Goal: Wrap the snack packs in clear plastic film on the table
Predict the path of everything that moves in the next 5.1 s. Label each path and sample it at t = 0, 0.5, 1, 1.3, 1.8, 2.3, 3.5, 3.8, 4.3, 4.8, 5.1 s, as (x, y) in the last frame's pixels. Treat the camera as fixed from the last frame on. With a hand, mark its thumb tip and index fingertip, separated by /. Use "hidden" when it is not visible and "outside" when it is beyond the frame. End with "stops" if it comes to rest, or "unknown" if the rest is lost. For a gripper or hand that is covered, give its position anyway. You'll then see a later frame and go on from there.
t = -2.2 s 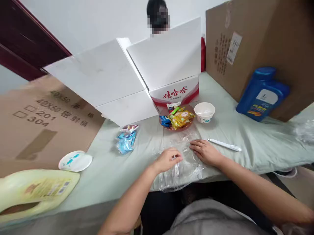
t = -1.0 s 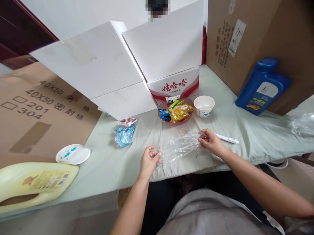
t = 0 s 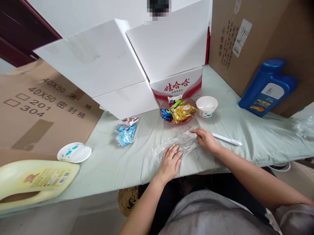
clear plastic film: (178, 145) (179, 145) (183, 143) (183, 144) (182, 148) (182, 151) (180, 148) (184, 151) (191, 152) (190, 152) (190, 154)
white utility knife: (226, 139) (226, 139) (217, 135) (225, 139) stops
left hand: (178, 160)/(183, 153) (175, 165)/(177, 152) (179, 156)/(180, 143) (179, 157)/(181, 144) (178, 161)/(180, 146) (161, 171)/(165, 167) (180, 158)/(178, 145) (179, 158)/(179, 148) (184, 170)/(195, 170) (184, 168)/(193, 164) (187, 154)/(189, 152)
right hand: (199, 136)/(190, 132) (201, 135)/(199, 134) (212, 133)/(211, 131) (208, 148)/(204, 142) (188, 170)/(183, 150) (204, 163)/(199, 156) (190, 164)/(186, 146) (208, 171)/(201, 156) (202, 168)/(196, 171) (183, 140)/(182, 137) (183, 140)/(182, 136)

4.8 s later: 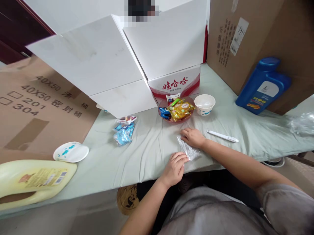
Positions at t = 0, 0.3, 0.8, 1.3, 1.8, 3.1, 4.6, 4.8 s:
clear plastic film: (124, 134) (124, 134) (124, 134) (124, 134) (124, 134) (124, 134) (183, 148) (181, 148)
blue snack pack: (125, 134) (125, 134) (125, 134) (125, 134) (125, 134) (125, 134) (180, 152) (179, 151)
white utility knife: (223, 136) (223, 136) (223, 136) (223, 136) (223, 136) (223, 136) (218, 137) (192, 147)
left hand: (183, 165)/(191, 161) (185, 151)/(188, 149) (184, 148)/(187, 144) (180, 147)/(184, 138) (182, 147)/(183, 149) (177, 144)/(180, 144) (186, 161)/(179, 155) (180, 156)/(176, 149)
right hand: (181, 137)/(180, 134) (181, 138)/(180, 134) (189, 154)/(187, 148) (187, 144)/(186, 145) (183, 141)/(185, 139) (198, 104)/(201, 104) (219, 139)/(215, 136) (197, 150)/(192, 145)

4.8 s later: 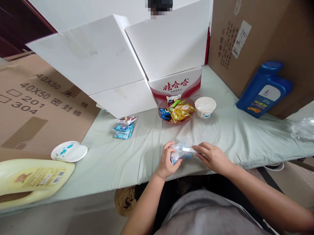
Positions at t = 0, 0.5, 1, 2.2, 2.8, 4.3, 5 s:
clear plastic film: (181, 151) (187, 148) (172, 153) (172, 153) (166, 150) (170, 158) (175, 159)
blue snack pack: (179, 153) (181, 152) (173, 153) (173, 152) (172, 153) (168, 104) (168, 104)
white utility knife: (192, 150) (216, 142) (220, 142) stops
left hand: (180, 158)/(176, 152) (179, 155)/(178, 149) (145, 154)/(143, 155) (172, 153)/(168, 138) (165, 162)/(166, 156) (169, 118)/(166, 113) (157, 186)/(160, 180)
right hand: (197, 153)/(192, 148) (214, 143)/(211, 140) (194, 155)/(191, 155) (191, 160)/(188, 152) (189, 155)/(189, 145) (185, 156)/(184, 154) (201, 157)/(201, 160)

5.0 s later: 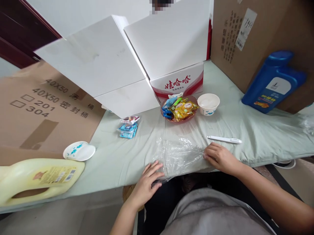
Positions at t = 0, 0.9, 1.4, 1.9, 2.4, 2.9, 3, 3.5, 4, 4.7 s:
clear plastic film: (179, 157) (181, 153) (178, 156) (185, 156) (178, 158) (181, 156) (181, 156) (178, 151) (178, 149) (195, 157)
left hand: (161, 184)/(165, 178) (162, 158)/(159, 152) (155, 153)/(152, 151) (186, 163)/(186, 149) (170, 164)/(167, 149) (158, 176)/(161, 175) (155, 170)/(158, 170) (155, 151)/(153, 147) (181, 164)/(177, 148) (190, 175)/(197, 170)
right hand: (205, 155)/(205, 159) (203, 150)/(200, 142) (202, 151)/(200, 142) (209, 150)/(208, 139) (190, 167)/(186, 147) (207, 166)/(203, 167) (207, 160)/(204, 162) (199, 144)/(201, 142) (189, 164)/(188, 143) (206, 182)/(199, 186)

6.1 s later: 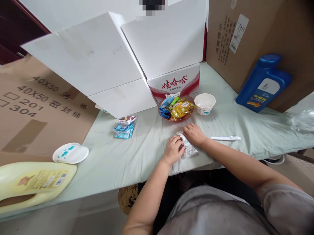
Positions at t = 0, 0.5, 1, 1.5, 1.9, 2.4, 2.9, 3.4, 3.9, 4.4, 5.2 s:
clear plastic film: (188, 146) (189, 144) (186, 143) (185, 143) (189, 141) (198, 108) hidden hidden hidden hidden hidden
clear plastic film: (126, 119) (126, 119) (126, 119) (126, 119) (126, 119) (126, 119) (126, 119) (126, 119) (131, 112) (175, 143) (179, 145)
white and maroon snack pack: (127, 119) (127, 119) (127, 119) (127, 119) (127, 119) (127, 119) (127, 119) (127, 119) (130, 112) (175, 143) (178, 145)
white utility knife: (225, 138) (225, 138) (225, 138) (225, 138) (225, 138) (225, 138) (225, 138) (218, 141) (221, 140) (222, 140) (189, 145)
left hand: (185, 145)/(184, 145) (185, 147)/(189, 144) (179, 146)/(182, 133) (184, 144)/(184, 137) (184, 145)/(183, 137) (178, 142)/(179, 136) (178, 143)/(181, 141) (163, 129)/(163, 124) (132, 116)/(132, 116) (172, 143)/(167, 140) (170, 150)/(173, 148)
right hand: (184, 131)/(186, 131) (192, 158)/(189, 157) (186, 138)/(186, 138) (184, 137)/(186, 137) (194, 129)/(192, 127) (203, 112)/(196, 112) (195, 104)/(199, 105) (219, 144)/(216, 138) (218, 143)/(216, 138) (218, 142)/(216, 138) (188, 148)/(188, 146)

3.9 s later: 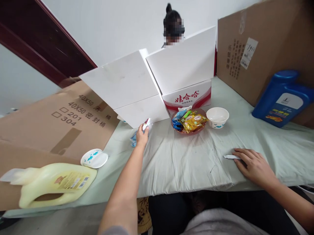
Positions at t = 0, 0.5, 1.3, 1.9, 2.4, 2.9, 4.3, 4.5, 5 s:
clear plastic film: (147, 124) (187, 156) (191, 158) (187, 162) (200, 157) (193, 160) (194, 168) (188, 165) (190, 168)
white and maroon snack pack: (146, 124) (187, 157) (191, 159) (187, 162) (199, 157) (196, 158) (183, 145) (168, 141) (184, 122)
white utility knife: (237, 157) (238, 157) (203, 161) (237, 155) stops
left hand: (148, 128)/(147, 127) (184, 157)/(179, 153) (182, 164)/(185, 162) (180, 165)/(181, 155) (180, 162)/(180, 162) (184, 171)/(186, 171) (180, 153)/(181, 144) (166, 146)/(165, 141) (183, 128)/(182, 121)
right hand: (235, 159)/(232, 154) (235, 158)/(232, 154) (201, 163)/(201, 160) (193, 169)/(187, 155) (220, 149)/(216, 145) (208, 163)/(205, 162) (202, 163)/(201, 159) (200, 166)/(196, 154) (200, 166)/(197, 154)

